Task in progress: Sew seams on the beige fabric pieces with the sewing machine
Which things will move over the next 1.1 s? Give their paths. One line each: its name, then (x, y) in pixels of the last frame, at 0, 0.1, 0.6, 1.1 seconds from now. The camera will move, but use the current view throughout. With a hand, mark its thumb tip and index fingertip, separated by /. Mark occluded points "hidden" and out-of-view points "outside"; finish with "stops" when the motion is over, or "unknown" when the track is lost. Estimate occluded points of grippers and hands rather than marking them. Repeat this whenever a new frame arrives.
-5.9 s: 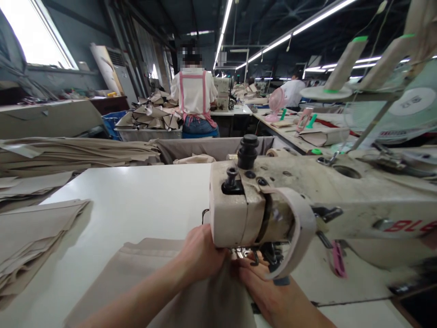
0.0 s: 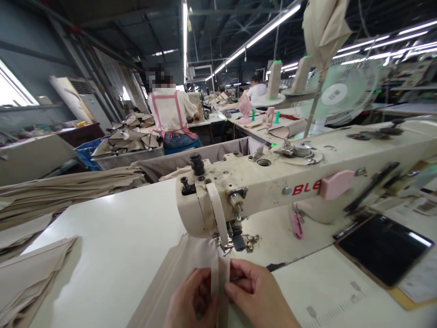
beige fabric piece: (181, 282) (175, 289) (175, 290) (177, 278)
right hand: (225, 291)/(215, 270) (223, 286)/(213, 272) (218, 280)/(217, 281) (218, 268)/(219, 279)

